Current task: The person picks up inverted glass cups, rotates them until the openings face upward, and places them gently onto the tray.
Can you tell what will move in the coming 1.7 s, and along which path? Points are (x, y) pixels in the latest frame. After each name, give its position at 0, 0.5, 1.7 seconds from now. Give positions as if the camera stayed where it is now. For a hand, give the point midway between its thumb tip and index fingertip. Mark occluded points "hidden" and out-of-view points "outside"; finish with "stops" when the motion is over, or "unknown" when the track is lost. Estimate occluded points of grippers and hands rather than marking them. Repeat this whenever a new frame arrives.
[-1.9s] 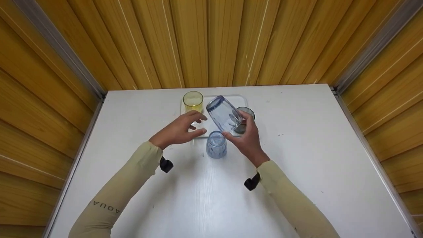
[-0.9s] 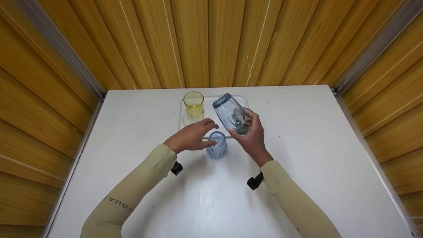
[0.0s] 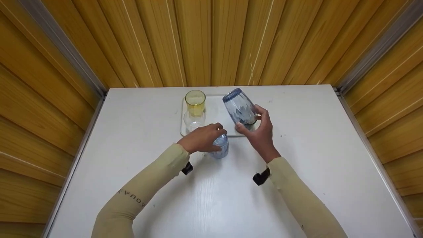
tall blue glass cup: (241, 108) (244, 105) (251, 101)
right hand: (250, 116) (253, 113) (261, 107)

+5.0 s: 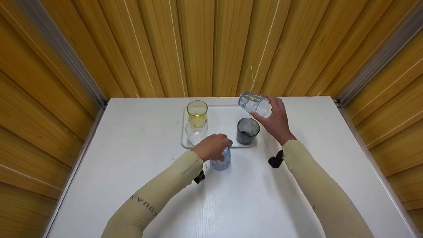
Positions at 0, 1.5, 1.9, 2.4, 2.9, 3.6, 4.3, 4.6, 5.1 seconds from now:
tall blue glass cup: (255, 104) (253, 105) (252, 106) (252, 107) (250, 106) (248, 107) (245, 109) stops
right hand: (262, 106) (259, 105) (257, 106) (255, 106) (253, 104) (251, 104) (247, 106) unknown

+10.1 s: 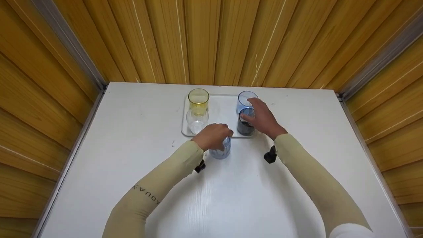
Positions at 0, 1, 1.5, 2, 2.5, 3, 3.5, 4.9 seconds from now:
blue patterned glass cup: (220, 146) (220, 146) (218, 145) (218, 145) (218, 144) (218, 141) (218, 138) (220, 131)
left hand: (231, 146) (229, 145) (227, 143) (223, 142) (221, 139) (220, 137) (219, 135) (217, 128)
right hand: (248, 109) (246, 111) (246, 112) (247, 114) (246, 117) (246, 120) (245, 123) (240, 131)

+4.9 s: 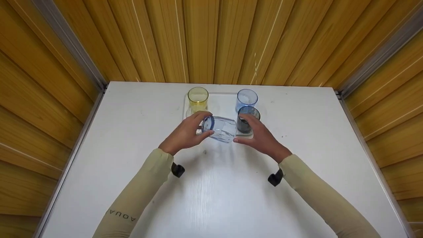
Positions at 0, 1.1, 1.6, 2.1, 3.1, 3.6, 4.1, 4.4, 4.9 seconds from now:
blue patterned glass cup: (219, 128) (222, 125) (223, 125) (224, 125) (225, 124) (226, 122) (228, 119) stops
left hand: (216, 126) (216, 123) (217, 122) (218, 122) (219, 125) (218, 128) (216, 134) (216, 137) (212, 138)
right hand: (239, 129) (235, 129) (234, 129) (235, 128) (236, 126) (234, 122) (232, 120) (231, 119) (226, 118)

